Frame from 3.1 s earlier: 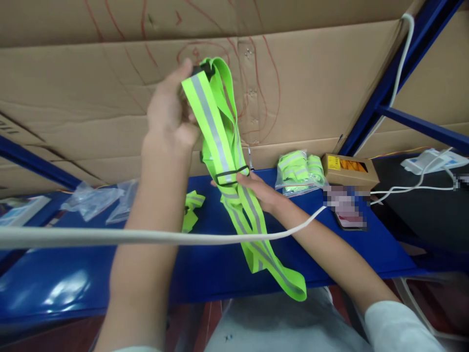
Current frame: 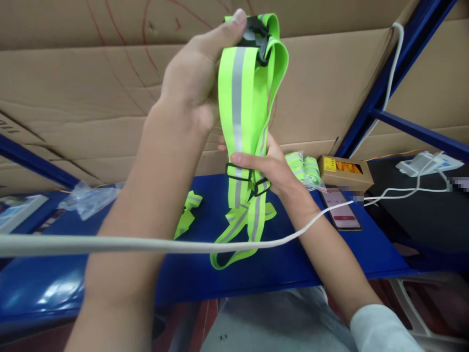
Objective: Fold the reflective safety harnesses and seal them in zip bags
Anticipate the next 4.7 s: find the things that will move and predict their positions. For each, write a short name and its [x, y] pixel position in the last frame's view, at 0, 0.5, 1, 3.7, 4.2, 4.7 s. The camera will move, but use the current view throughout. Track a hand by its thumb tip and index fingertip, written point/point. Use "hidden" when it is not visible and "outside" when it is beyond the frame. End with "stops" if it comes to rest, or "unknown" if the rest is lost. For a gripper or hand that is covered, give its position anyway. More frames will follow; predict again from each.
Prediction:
neon green reflective safety harness: [248, 142] [223, 152] [217, 164] [140, 126] [195, 220] [197, 239]
right hand: [231, 158]/[230, 129] [225, 190]/[209, 182] [230, 224]/[225, 219] [242, 185]/[237, 184] [252, 159]/[251, 164] [207, 270]/[164, 243]

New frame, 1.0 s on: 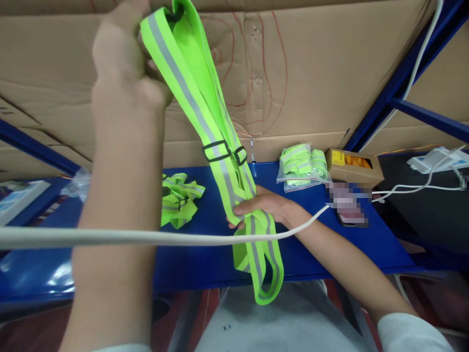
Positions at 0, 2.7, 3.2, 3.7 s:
neon green reflective safety harness: [224, 152] [139, 109] [198, 211] [200, 229]
right hand: [236, 216]/[230, 210] [246, 176]/[241, 175] [257, 150]/[255, 155] [211, 261]/[167, 233]

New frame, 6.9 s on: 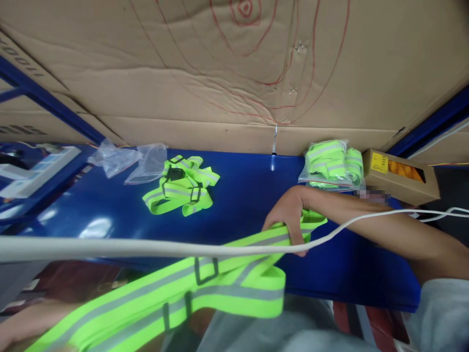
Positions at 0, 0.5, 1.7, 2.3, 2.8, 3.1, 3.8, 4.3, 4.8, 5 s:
neon green reflective safety harness: [198, 288] [228, 222] [269, 223] [298, 224] [305, 224] [298, 222] [287, 207] [289, 205] [287, 206] [281, 197]
right hand: [312, 255]/[280, 257] [270, 150]/[270, 146] [315, 293]/[309, 272] [364, 284]/[350, 268] [372, 273]/[358, 254] [370, 269]/[357, 248] [331, 257]/[328, 234] [336, 256]/[326, 234] [339, 258]/[331, 239] [332, 259]/[324, 238]

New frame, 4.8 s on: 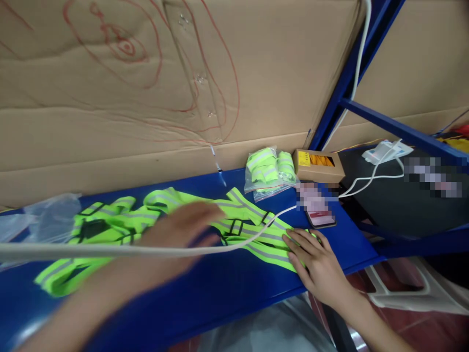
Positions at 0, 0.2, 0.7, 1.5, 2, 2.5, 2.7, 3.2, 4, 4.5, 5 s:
neon green reflective safety harness: [238, 221] [229, 215] [232, 222] [231, 230] [223, 224] [226, 227] [224, 228] [231, 232] [228, 227] [226, 228] [218, 249]
left hand: [208, 235]/[219, 212] [272, 260]/[272, 220] [252, 232]/[253, 218] [244, 221]/[246, 216] [244, 221]/[247, 215] [247, 226]/[248, 219] [245, 225]/[247, 219] [255, 248]/[263, 240] [251, 230]/[257, 232] [252, 254]/[258, 242] [222, 234]/[232, 224]
right hand: [291, 254]/[281, 239] [285, 258]/[275, 241] [286, 304]/[268, 275] [267, 316]/[274, 297] [256, 311]/[252, 270] [243, 284]/[255, 276] [237, 265]/[239, 255] [247, 301]/[249, 279] [246, 284]/[239, 261] [237, 275]/[233, 256] [231, 257]/[226, 248]

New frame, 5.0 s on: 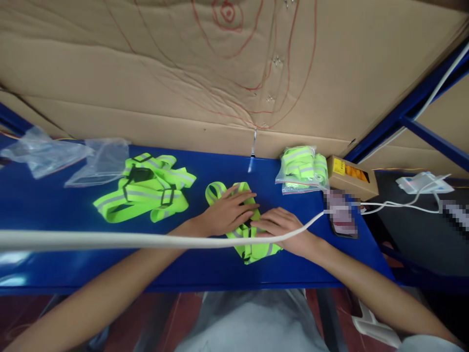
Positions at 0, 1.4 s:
neon green reflective safety harness: [244, 225] [255, 225]
left hand: [250, 213]/[259, 207] [268, 215]/[273, 214]
right hand: [257, 235]/[252, 226] [261, 244]/[249, 236]

